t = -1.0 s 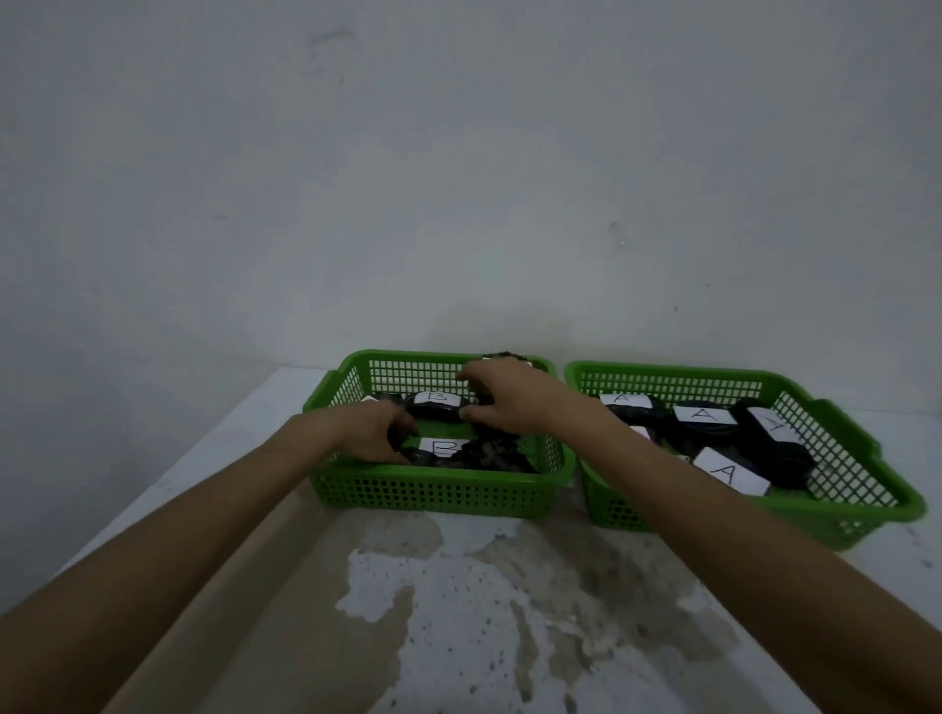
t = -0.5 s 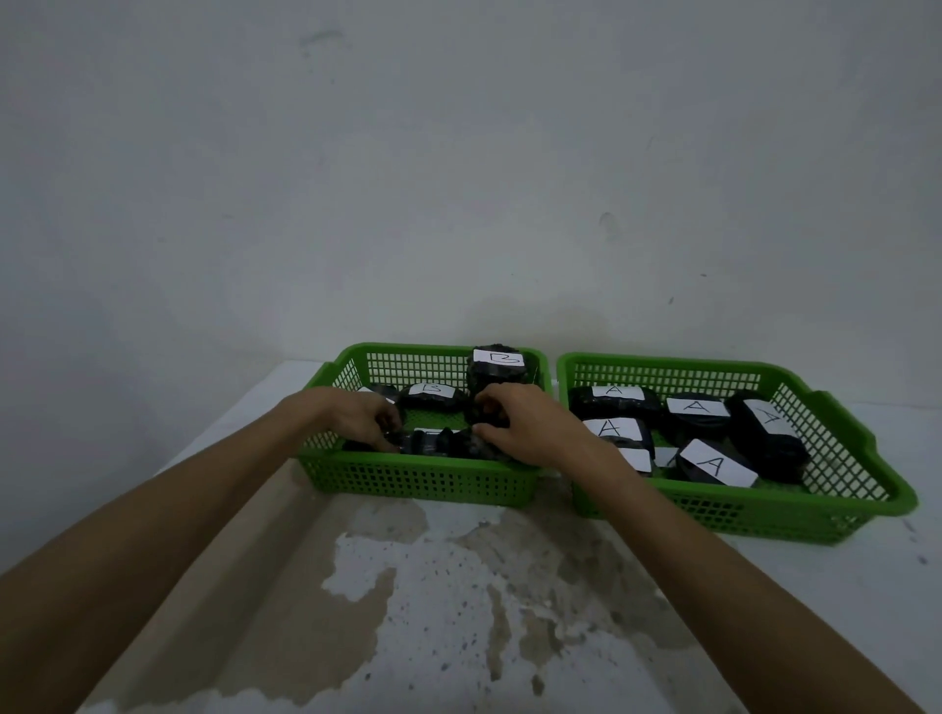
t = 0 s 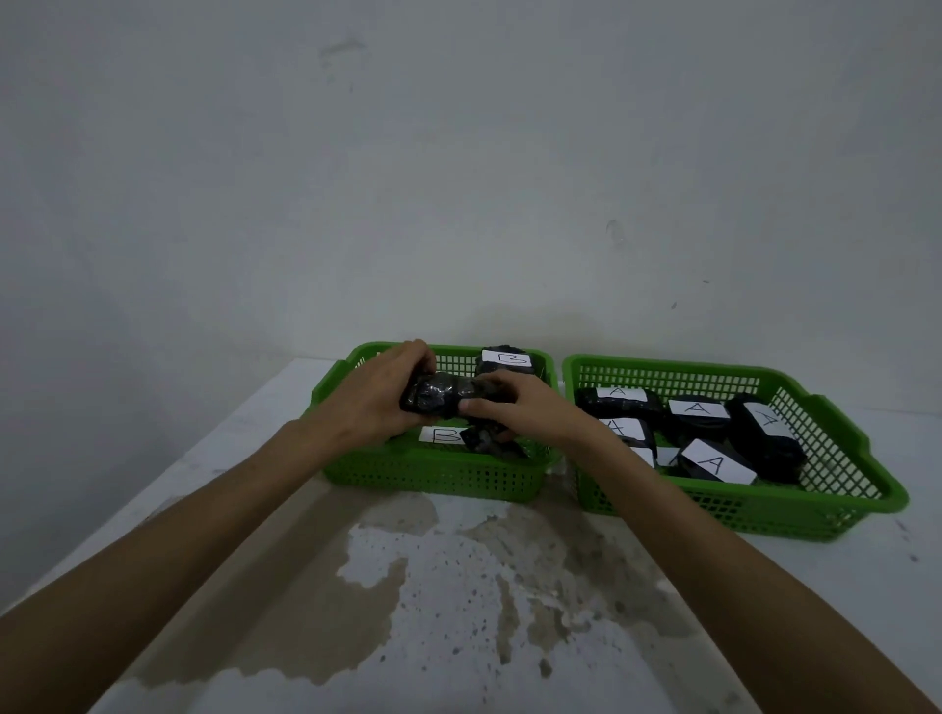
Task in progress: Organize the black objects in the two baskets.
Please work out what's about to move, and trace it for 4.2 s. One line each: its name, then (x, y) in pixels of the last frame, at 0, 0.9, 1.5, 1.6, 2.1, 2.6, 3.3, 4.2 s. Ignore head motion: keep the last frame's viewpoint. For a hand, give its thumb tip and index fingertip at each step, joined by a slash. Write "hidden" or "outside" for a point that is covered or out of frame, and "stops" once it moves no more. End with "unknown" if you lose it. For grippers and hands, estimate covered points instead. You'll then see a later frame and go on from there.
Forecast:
black wrapped bundle labeled B: (446, 393) (422, 404) (368, 436) (368, 434) (374, 438) (365, 440) (365, 440) hidden
black wrapped bundle labeled B: (495, 440) hidden hidden hidden (476, 437) (503, 393) (551, 405) (473, 434)
left hand: (438, 419)/(431, 372) (410, 424)/(395, 369) (382, 443)/(365, 426) (383, 444)/(364, 427) (399, 437)/(380, 413) (481, 436)/(452, 384) (541, 438)/(531, 368) (465, 447)/(461, 397)
right hand: (459, 401)/(469, 390) (448, 431)/(461, 377) (405, 457)/(408, 426) (402, 448)/(410, 415) (477, 448)/(488, 427) (499, 395)/(515, 350) (568, 428)/(580, 367) (482, 450)/(497, 430)

